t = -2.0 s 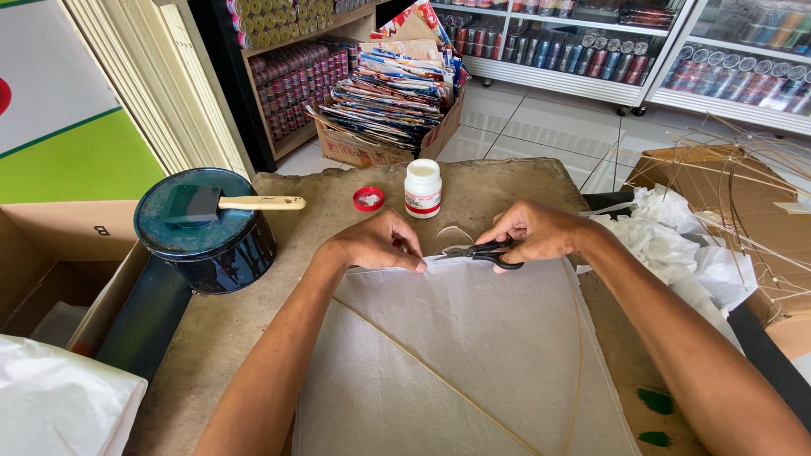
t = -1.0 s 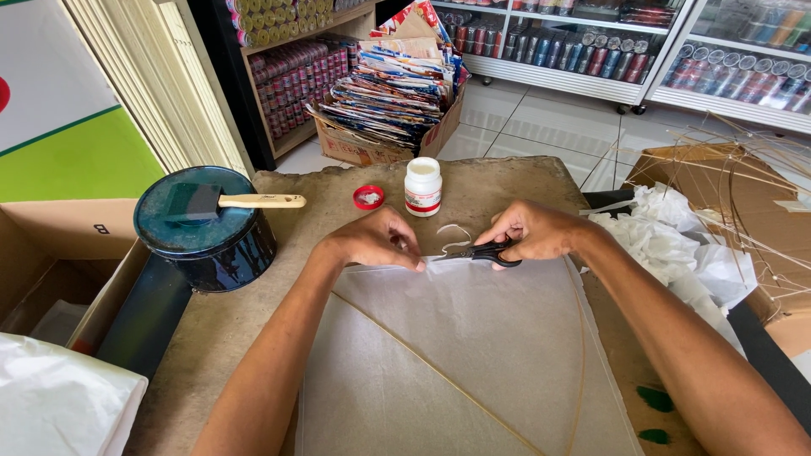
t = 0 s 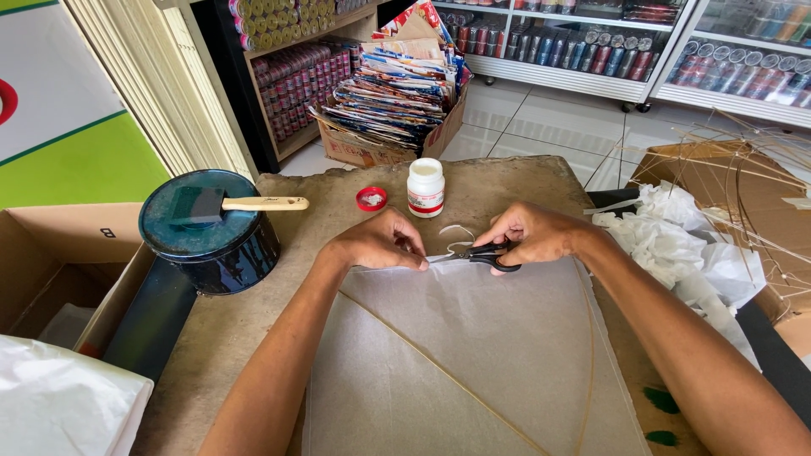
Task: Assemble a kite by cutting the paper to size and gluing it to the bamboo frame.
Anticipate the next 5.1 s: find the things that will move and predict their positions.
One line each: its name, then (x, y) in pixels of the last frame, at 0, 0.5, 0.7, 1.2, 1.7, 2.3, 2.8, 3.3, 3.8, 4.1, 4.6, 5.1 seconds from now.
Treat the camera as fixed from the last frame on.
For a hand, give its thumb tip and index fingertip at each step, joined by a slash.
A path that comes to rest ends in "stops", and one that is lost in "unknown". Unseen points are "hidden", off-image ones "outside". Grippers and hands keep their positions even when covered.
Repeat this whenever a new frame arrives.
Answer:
white paper kite with bamboo frame: (463, 370) (464, 370) (465, 370) (469, 371) (471, 371) (477, 371) (479, 372) (482, 373) (490, 374) (491, 375) stops

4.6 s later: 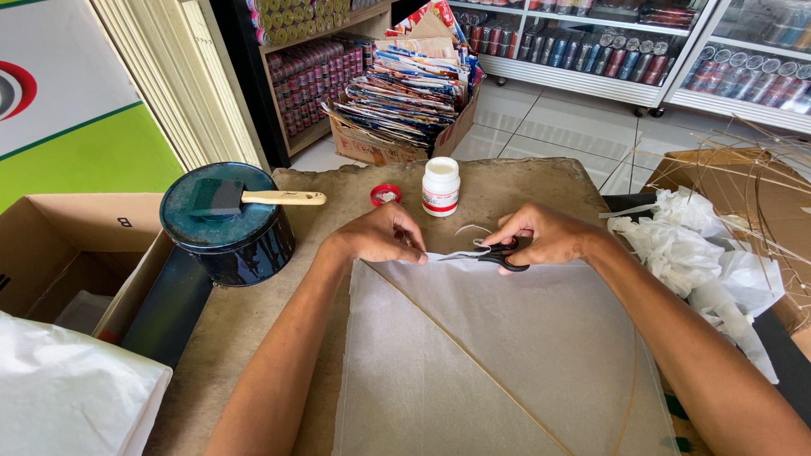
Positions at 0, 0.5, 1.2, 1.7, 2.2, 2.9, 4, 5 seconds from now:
white paper kite with bamboo frame: (503, 376) (506, 377) (517, 378) (518, 379) (522, 379) (525, 379) (529, 380) (533, 381)
right hand: (501, 276)/(481, 248) (499, 275)/(477, 247) (499, 276)/(480, 247) (496, 277)/(477, 247) (497, 277)/(476, 248) (499, 274)/(478, 245) (494, 274)/(477, 248) (483, 280)/(465, 250)

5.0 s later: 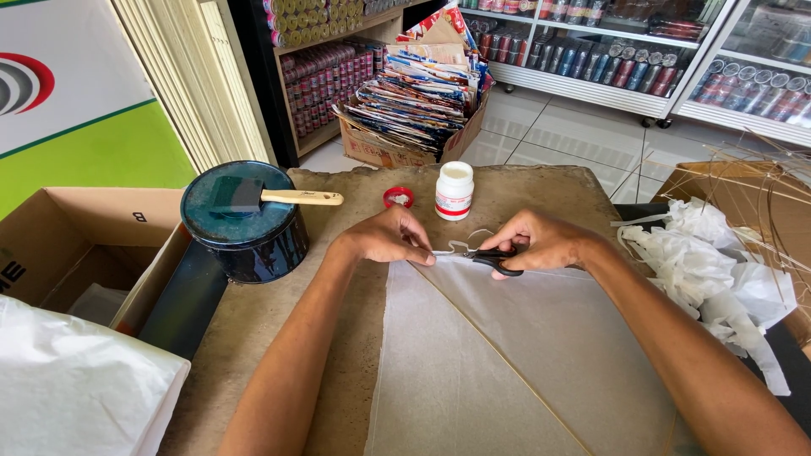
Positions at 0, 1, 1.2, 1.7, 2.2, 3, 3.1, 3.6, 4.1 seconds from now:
black and orange scissors: (483, 257) (482, 256) (480, 256) (476, 256) (474, 253) (546, 235) (549, 234) (551, 230) hidden
white paper kite with bamboo frame: (540, 386) (544, 387) (543, 386) (543, 387) (544, 389) (530, 390) (527, 394) (525, 401) (525, 401)
thin white paper strip: (466, 243) (466, 243) (466, 243) (466, 243) (466, 243) (466, 243) (466, 243) (466, 243) (575, 255)
left hand: (434, 263)/(435, 258) (429, 259)/(434, 254) (428, 259)/(433, 255) (429, 260)/(433, 255) (429, 261)/(432, 254) (413, 267)/(414, 260) (406, 269)/(409, 262) (436, 250)/(439, 229) (477, 246)/(482, 250)
right hand: (493, 284)/(476, 254) (493, 282)/(474, 252) (491, 280)/(474, 252) (489, 277)/(471, 251) (486, 274)/(468, 245) (541, 260)/(536, 229) (542, 261)/(538, 229) (543, 252)/(545, 226) (509, 247)/(501, 219)

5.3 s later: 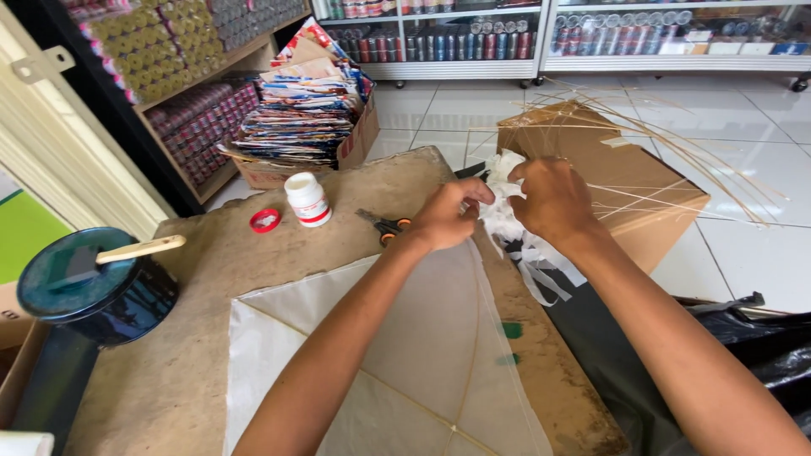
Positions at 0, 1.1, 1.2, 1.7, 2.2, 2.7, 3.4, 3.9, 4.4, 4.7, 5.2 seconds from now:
white paper kite with bamboo frame: (378, 374) (392, 382) (394, 381) (392, 387) (386, 386) (384, 386) (385, 387) (379, 388) stops
left hand: (476, 211)/(494, 203) (355, 279)/(357, 276) (354, 279)/(357, 275) (310, 287)/(314, 284) (353, 286)/(354, 277) (449, 264)/(453, 258) (442, 262)/(441, 254) (431, 253)/(433, 244) (424, 245)/(429, 246) (401, 256)/(407, 250) (391, 256)/(397, 252)
right hand: (519, 199)/(513, 184) (469, 235)/(475, 242) (464, 242)/(468, 244) (461, 241)/(466, 247) (456, 242)/(467, 249) (463, 248)/(465, 247) (474, 230)/(473, 238) (470, 228)/(477, 238) (470, 236)/(470, 241) (462, 234)/(469, 241) (446, 257)/(438, 240)

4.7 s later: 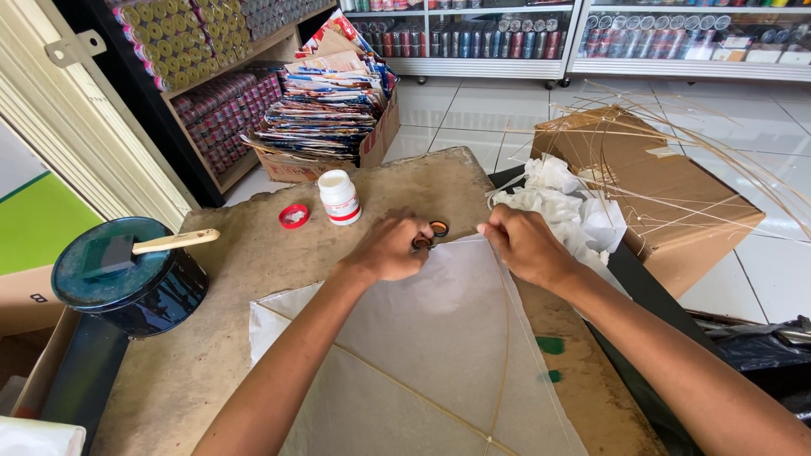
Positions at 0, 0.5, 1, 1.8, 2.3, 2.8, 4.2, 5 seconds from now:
black and orange scissors: (427, 232) (427, 232) (431, 207) (432, 184) stops
white paper kite with bamboo frame: (399, 374) (403, 372) (399, 373) (400, 369) (406, 375) (405, 374) (401, 341) (407, 339)
left hand: (425, 248)/(431, 242) (414, 247)/(421, 244) (420, 222)/(427, 222) (451, 255)/(448, 245) (432, 253)/(437, 243) (446, 251)/(449, 241) (458, 236)/(463, 224) (370, 188)/(361, 175)
right hand: (488, 229)/(494, 236) (471, 251)/(463, 233) (474, 250)/(467, 236) (481, 247)/(473, 230) (485, 247)/(481, 228) (485, 245)/(479, 219) (476, 243)/(476, 227) (483, 236)/(483, 234)

